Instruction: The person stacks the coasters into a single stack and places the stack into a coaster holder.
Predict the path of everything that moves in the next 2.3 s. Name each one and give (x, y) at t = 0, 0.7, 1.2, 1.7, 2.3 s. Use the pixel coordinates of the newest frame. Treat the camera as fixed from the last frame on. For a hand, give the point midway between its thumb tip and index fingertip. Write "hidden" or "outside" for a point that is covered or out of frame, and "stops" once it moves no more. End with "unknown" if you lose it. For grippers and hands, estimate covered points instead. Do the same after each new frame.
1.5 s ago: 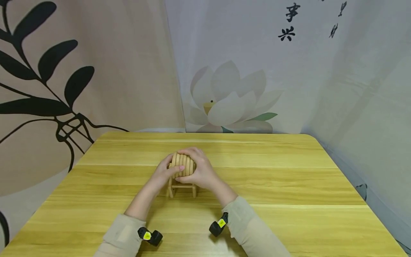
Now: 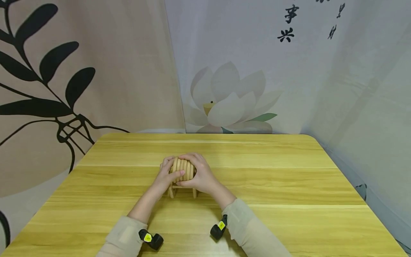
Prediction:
right hand: (174, 170) (174, 171) (175, 171) (177, 169) (189, 162)

